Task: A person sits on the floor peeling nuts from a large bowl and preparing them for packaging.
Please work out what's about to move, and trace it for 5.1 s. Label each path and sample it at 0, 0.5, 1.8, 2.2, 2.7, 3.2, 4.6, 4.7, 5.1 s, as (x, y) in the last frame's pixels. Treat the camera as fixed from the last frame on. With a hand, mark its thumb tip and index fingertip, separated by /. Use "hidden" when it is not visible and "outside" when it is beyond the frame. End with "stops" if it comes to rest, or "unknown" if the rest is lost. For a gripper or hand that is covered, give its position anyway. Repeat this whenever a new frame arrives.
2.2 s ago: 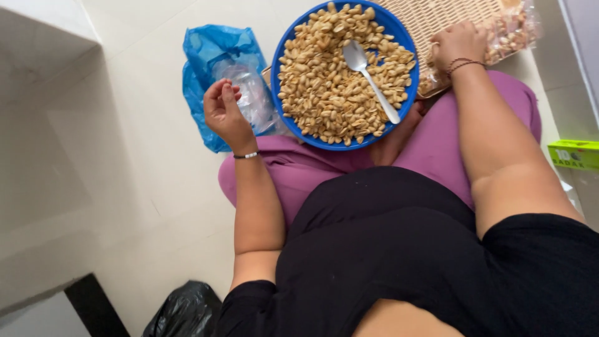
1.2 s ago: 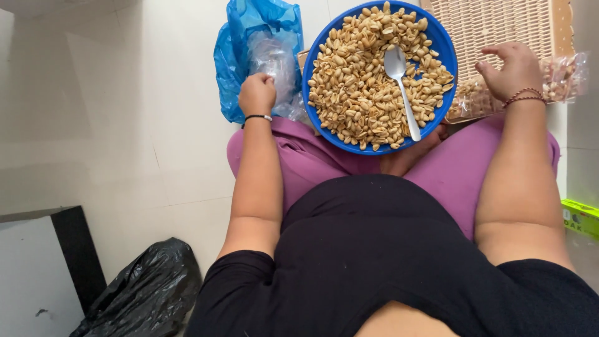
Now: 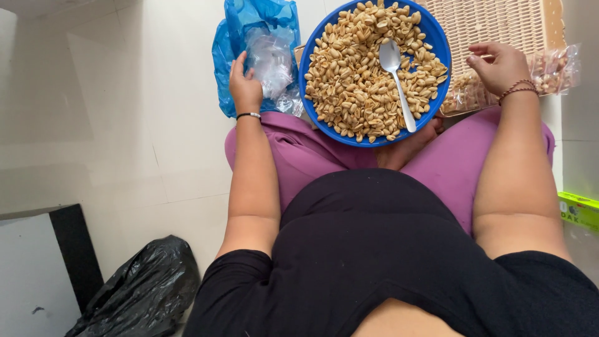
metal spoon: (398, 83) (398, 83) (398, 83) (398, 83) (398, 83) (398, 83) (398, 83) (398, 83) (404, 71)
small clear plastic pouch: (255, 73) (251, 72) (352, 79) (355, 90) (354, 93) (353, 91) (330, 93) stops
left hand: (254, 84)/(246, 53) (248, 76)/(230, 38) (347, 87)/(347, 90) (354, 87)/(355, 93) (359, 95)/(362, 96) (352, 97)/(349, 104) (354, 89)/(344, 84) (353, 88)/(342, 85) (350, 89)/(339, 89)
right hand: (470, 62)/(471, 52) (457, 43)/(462, 28) (365, 95)/(373, 83) (364, 88)/(364, 89) (355, 107)/(363, 94) (372, 89)/(363, 90) (413, 105)/(435, 100) (398, 120)/(424, 108) (413, 111)/(413, 93)

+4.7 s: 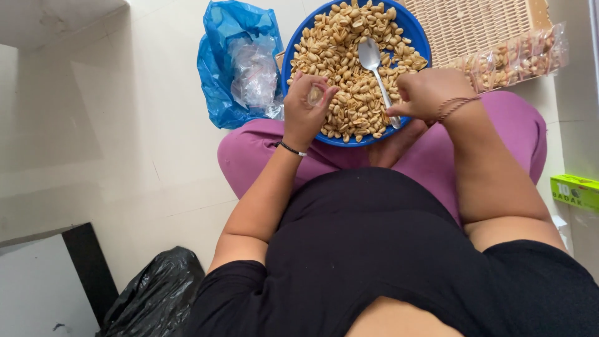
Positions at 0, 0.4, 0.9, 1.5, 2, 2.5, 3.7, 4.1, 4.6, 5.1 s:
metal spoon: (379, 81) (383, 69) (402, 36) (407, 44) (413, 48) (406, 65) (330, 121) (321, 128) (434, 40) (398, 55)
small clear plastic pouch: (315, 95) (312, 97) (315, 97) (321, 93) (333, 76) (351, 78) (351, 78) (348, 78) (338, 78) (338, 83)
left hand: (338, 89)/(326, 87) (334, 91)/(323, 92) (337, 92)/(326, 93) (340, 86)/(328, 90) (342, 70)/(335, 71) (354, 80)/(351, 73) (365, 80)/(358, 67) (369, 79)/(359, 66) (354, 77)/(345, 75) (355, 83)/(345, 80)
right hand: (389, 115)/(414, 101) (403, 105)/(402, 87) (446, 15)/(429, 22) (458, 14)/(439, 22) (482, 5)/(460, 18) (445, 34)/(432, 44) (406, 87)/(403, 84) (406, 94)/(405, 91) (488, 6)/(474, 18) (437, 21)/(422, 33)

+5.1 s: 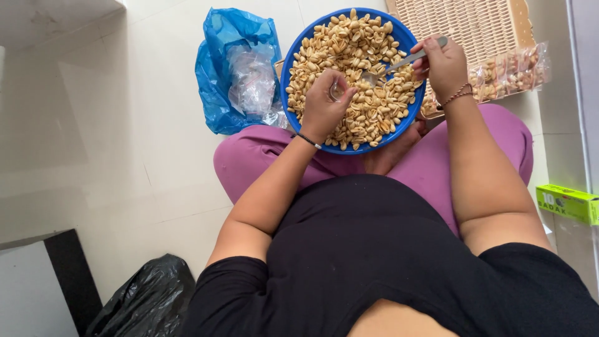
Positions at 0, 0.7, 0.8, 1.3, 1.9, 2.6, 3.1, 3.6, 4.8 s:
metal spoon: (399, 65) (418, 57) (416, 61) (396, 78) (394, 84) (379, 90) (382, 72) (374, 99) (368, 83)
small clear plastic pouch: (338, 91) (337, 87) (342, 87) (350, 89) (342, 86) (340, 88) (333, 85) (330, 98) (350, 96)
left hand: (354, 91)/(345, 88) (348, 90)/(340, 89) (348, 90)/(344, 86) (354, 93)/(348, 88) (360, 89)/(347, 83) (362, 92)/(350, 86) (340, 90)/(339, 50) (326, 100)/(344, 50) (363, 106)/(366, 91)
right hand: (431, 39)/(416, 49) (476, 25)/(459, 33) (469, 27)/(452, 38) (425, 63)/(421, 66) (427, 79)/(425, 76) (404, 95)/(404, 92) (413, 71)/(408, 66) (403, 129)/(392, 123) (366, 101)/(357, 94)

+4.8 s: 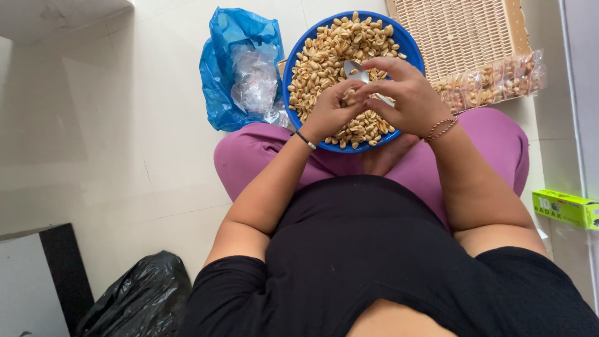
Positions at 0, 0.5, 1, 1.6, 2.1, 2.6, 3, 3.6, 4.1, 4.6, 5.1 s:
metal spoon: (373, 90) (373, 90) (373, 90) (373, 90) (377, 90) (387, 81) (403, 68) (419, 64) (393, 88) (401, 88) (416, 71)
small clear plastic pouch: (353, 96) (356, 91) (352, 96) (348, 102) (330, 96) (322, 96) (322, 97) (326, 95) (336, 100) (334, 100) (331, 97)
left hand: (366, 106)/(369, 92) (362, 105)/(363, 83) (355, 103)/(356, 91) (361, 112)/(366, 99) (352, 98)/(342, 92) (342, 92)/(333, 91) (343, 92)/(331, 93) (341, 91)/(332, 89) (346, 97)/(339, 91) (340, 105)/(339, 90) (348, 95)/(336, 89)
right hand: (369, 101)/(360, 95) (372, 93)/(371, 89) (360, 98)/(363, 98) (358, 104)/(358, 105) (393, 111)/(407, 100) (415, 88)/(415, 83) (433, 52)/(425, 58) (479, 35)/(466, 45) (440, 65)/(426, 78) (457, 66)/(439, 78) (496, 39)/(463, 58)

